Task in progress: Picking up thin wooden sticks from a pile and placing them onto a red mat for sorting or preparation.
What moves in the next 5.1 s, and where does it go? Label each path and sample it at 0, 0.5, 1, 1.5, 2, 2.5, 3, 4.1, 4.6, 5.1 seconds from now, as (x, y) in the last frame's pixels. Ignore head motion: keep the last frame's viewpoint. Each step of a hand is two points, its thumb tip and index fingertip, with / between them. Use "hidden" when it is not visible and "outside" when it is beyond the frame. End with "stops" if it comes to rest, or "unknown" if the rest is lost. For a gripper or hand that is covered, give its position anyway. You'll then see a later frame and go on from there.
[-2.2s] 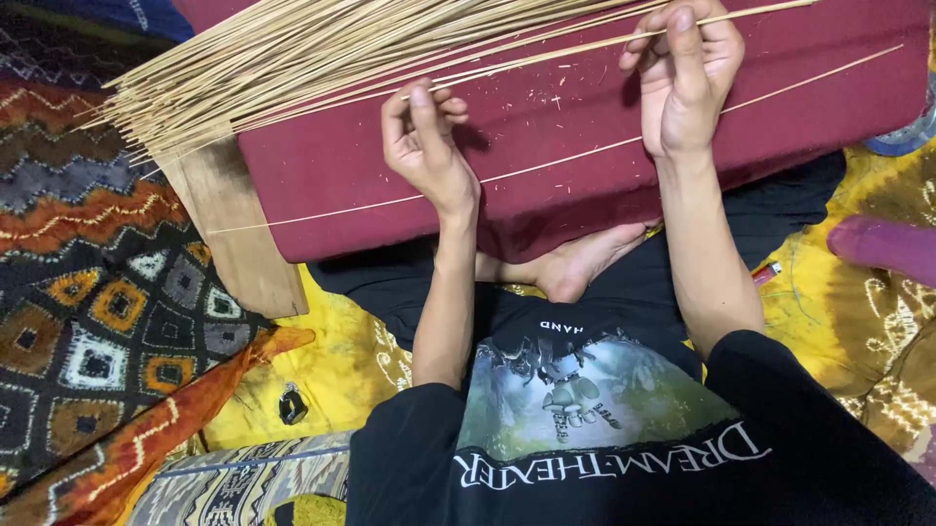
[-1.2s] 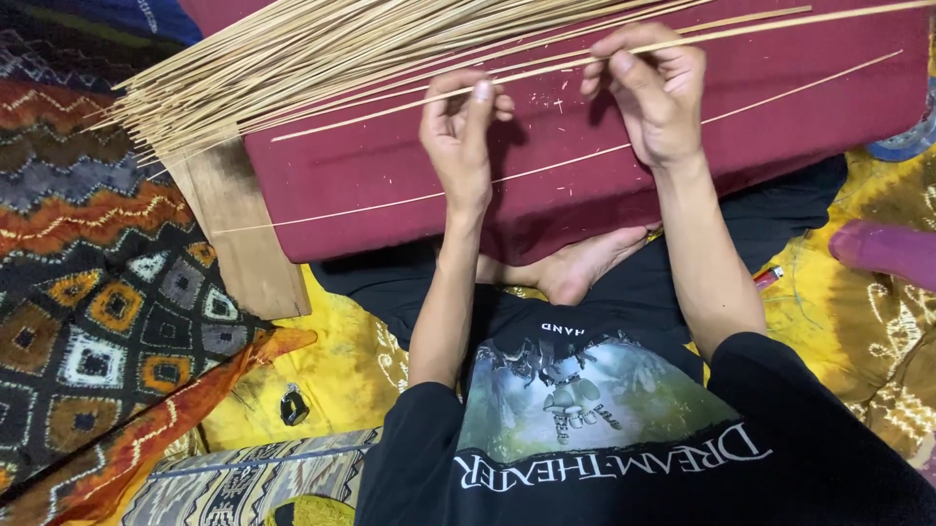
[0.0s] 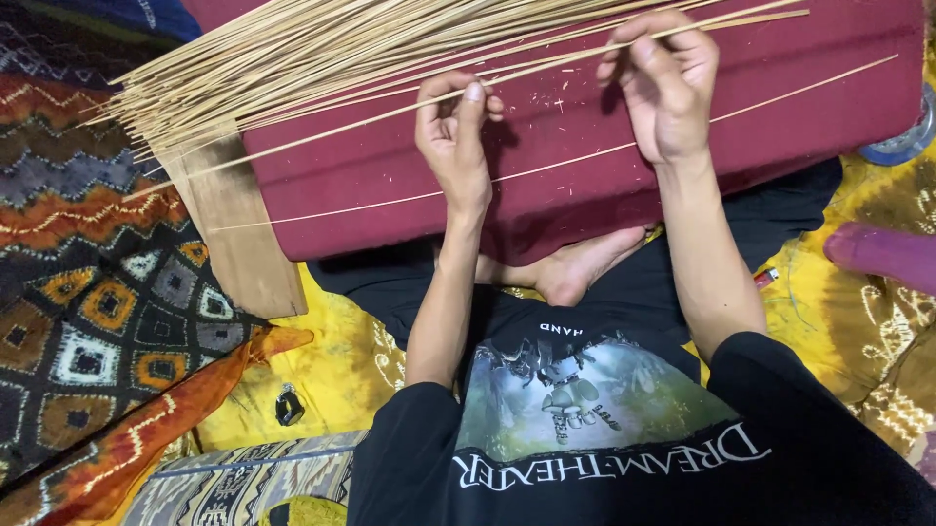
long thin wooden stick: (477, 85) (435, 110) (446, 95) (440, 92) (453, 98) (419, 107) (400, 117) (324, 139) (298, 184) (304, 161)
left hand: (477, 92)/(471, 78) (497, 96)/(489, 83) (440, 97)/(451, 84) (469, 96)/(453, 79) (468, 96)/(460, 84) (463, 98)/(455, 85) (463, 98)/(455, 88) (490, 101)/(478, 89) (516, 115)/(513, 100) (502, 108)/(500, 93)
right hand: (639, 45)/(631, 32) (642, 46)/(632, 33) (678, 36)/(667, 26) (674, 32)/(663, 22) (667, 32)/(658, 29) (671, 31)/(665, 24) (683, 27)/(673, 17) (672, 47)/(665, 25) (623, 46)/(624, 74) (631, 71)/(627, 52)

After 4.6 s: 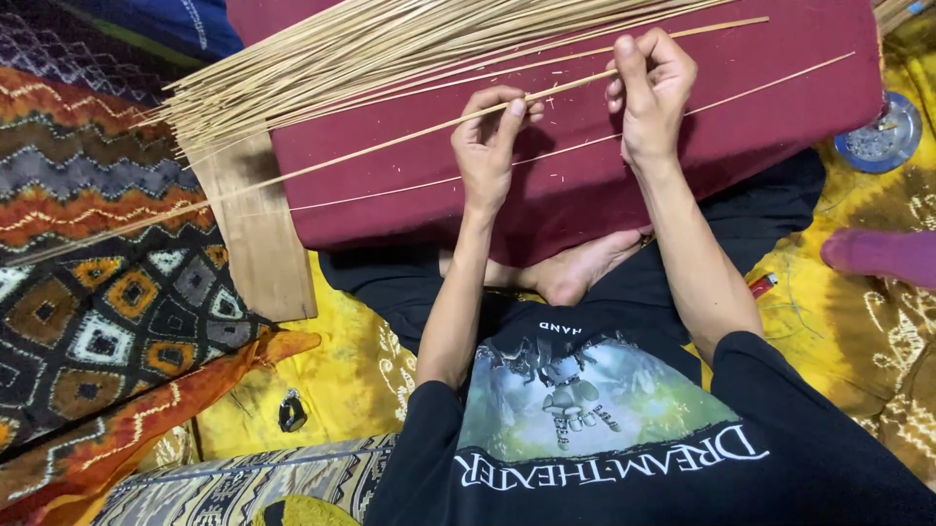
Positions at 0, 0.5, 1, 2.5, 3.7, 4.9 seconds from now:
long thin wooden stick: (314, 167) (315, 126) (314, 117) (443, 95) (533, 140) (577, 132)
left hand: (521, 107)/(518, 93) (508, 101)/(507, 87) (510, 102)/(509, 88) (336, 128)/(330, 123) (459, 177)/(458, 164) (551, 151)/(552, 147)
right hand: (623, 44)/(625, 72) (632, 68)/(627, 50) (620, 73)/(623, 65) (889, 23)/(897, 10) (808, 90)/(807, 78) (727, 64)/(738, 43)

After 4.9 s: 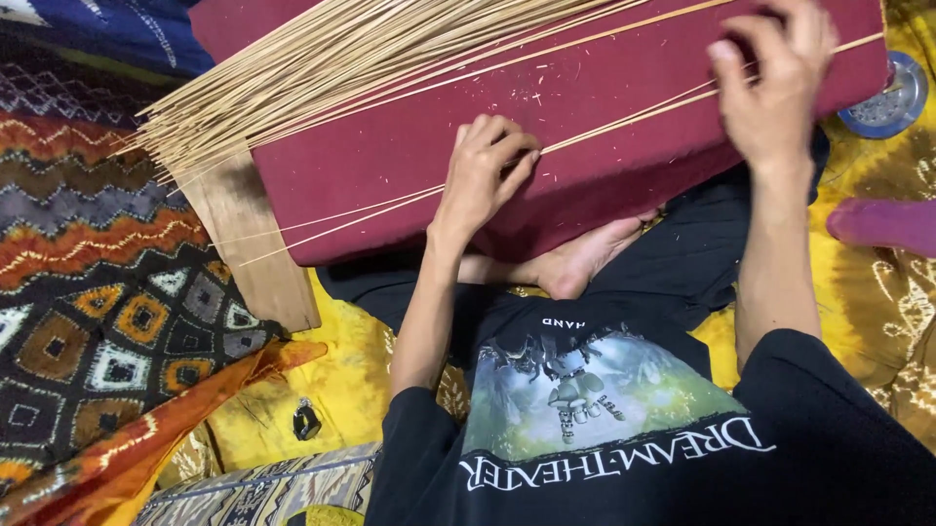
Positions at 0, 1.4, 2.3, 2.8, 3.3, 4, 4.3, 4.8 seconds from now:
long thin wooden stick: (559, 145) (519, 166) stops
long thin wooden stick: hidden hidden (323, 105) (292, 107) (256, 138) (332, 122) (342, 121) (335, 115)
left hand: (537, 154)/(537, 150) (540, 154)/(538, 142) (434, 70)/(437, 57) (424, 64)/(422, 51) (438, 73)/(433, 57) (449, 77)/(445, 64) stops
right hand: (714, 51)/(723, 28) (641, 43)/(638, 37) (598, 14)/outside outside (597, 11)/(575, 6) (613, 17)/(589, 12) (612, 14)/(600, 20) (619, 0)/outside

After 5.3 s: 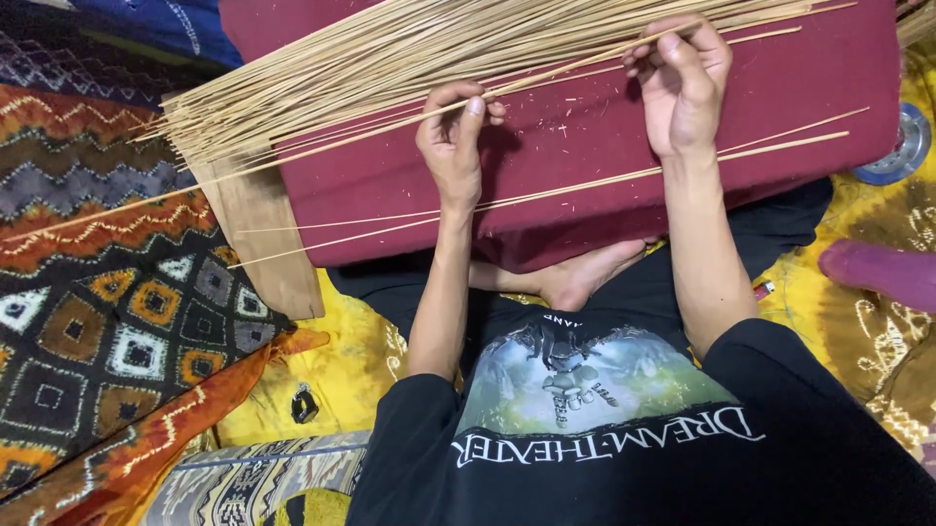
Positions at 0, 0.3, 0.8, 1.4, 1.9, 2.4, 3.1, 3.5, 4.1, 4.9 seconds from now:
long thin wooden stick: (366, 134) (371, 138) (370, 140) (379, 139) (417, 108) (460, 97) (510, 84) (532, 81) (559, 71) (559, 70)
left hand: (480, 103)/(476, 90) (481, 105)/(477, 91) (481, 105)/(477, 91) (481, 107)/(479, 92) (457, 99)/(458, 87) (471, 98)/(470, 85) (478, 100)/(476, 86) (487, 102)/(488, 86) (491, 100)/(494, 86) (482, 101)/(482, 87)
right hand: (663, 42)/(657, 31) (669, 40)/(658, 30) (659, 44)/(647, 34) (670, 35)/(654, 36) (681, 31)/(676, 24) (678, 36)/(677, 27) (675, 39)/(676, 26) (654, 50)/(654, 35) (680, 35)/(676, 26) (641, 52)/(643, 41)

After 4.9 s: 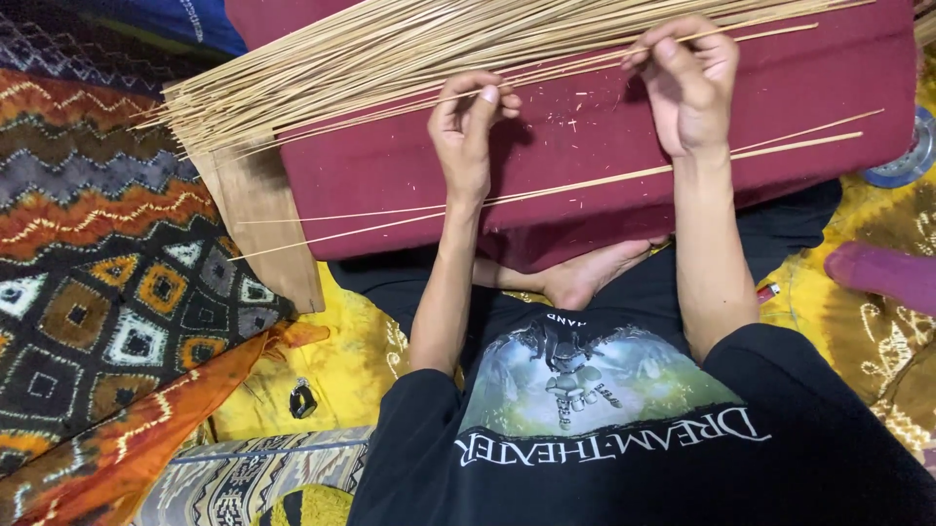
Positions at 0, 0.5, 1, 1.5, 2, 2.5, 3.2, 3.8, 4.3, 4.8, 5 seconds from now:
long thin wooden stick: (573, 63) (587, 56) (639, 47) (678, 43) (709, 45) (685, 51) (618, 60) (559, 64) (536, 83) (504, 93) (483, 93)
left hand: (494, 92)/(495, 77) (458, 90)/(459, 76) (439, 89)/(458, 77) (462, 86)/(488, 73) (522, 98)/(538, 88) (527, 103)/(530, 85) (459, 93)/(461, 81) (445, 95)/(447, 81) (490, 99)/(489, 85) (506, 101)/(504, 85) (481, 97)/(480, 85)
right hand: (657, 47)/(660, 35) (676, 41)/(677, 28) (673, 41)/(673, 30) (656, 48)/(656, 37) (585, 101)/(587, 81) (601, 85)/(603, 71) (631, 66)/(637, 49) (649, 51)/(652, 37) (634, 67)/(638, 50) (617, 77)/(616, 62) (663, 47)/(664, 34)

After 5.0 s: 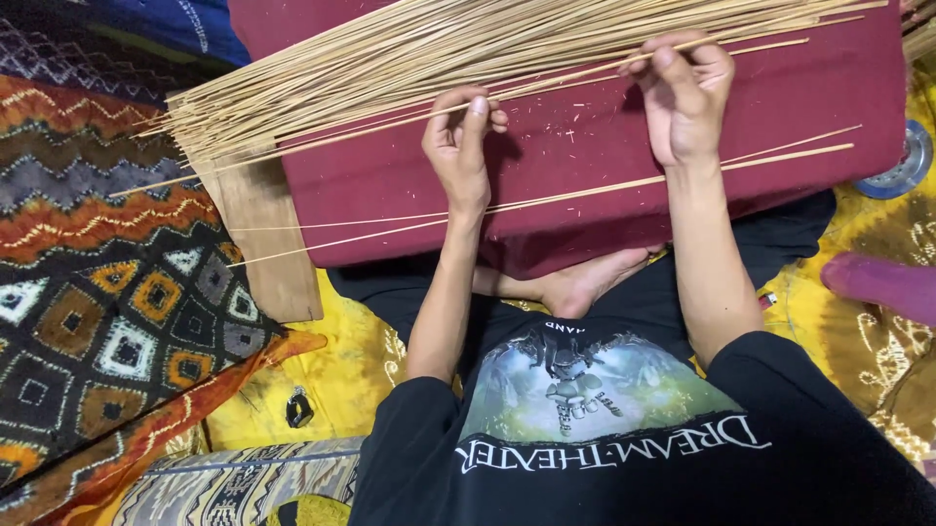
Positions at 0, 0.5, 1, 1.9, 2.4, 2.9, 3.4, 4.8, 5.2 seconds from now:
long thin wooden stick: (483, 101) (411, 122) (406, 130) (401, 136) (407, 135) (401, 134) (340, 148) (346, 150) (363, 147)
left hand: (481, 105)/(480, 94) (493, 105)/(492, 91) (503, 107)/(500, 94) (501, 110)/(498, 96) (501, 110)/(498, 96) (503, 109)/(500, 95) (521, 115)/(516, 99) (531, 120)/(529, 101) (511, 111)/(510, 97)
right hand: (658, 58)/(659, 45) (686, 46)/(682, 37) (656, 59)/(653, 49) (688, 46)/(685, 38) (726, 34)/(688, 37) (659, 63)/(662, 47) (616, 94)/(611, 77) (606, 103)/(608, 87) (643, 74)/(642, 62)

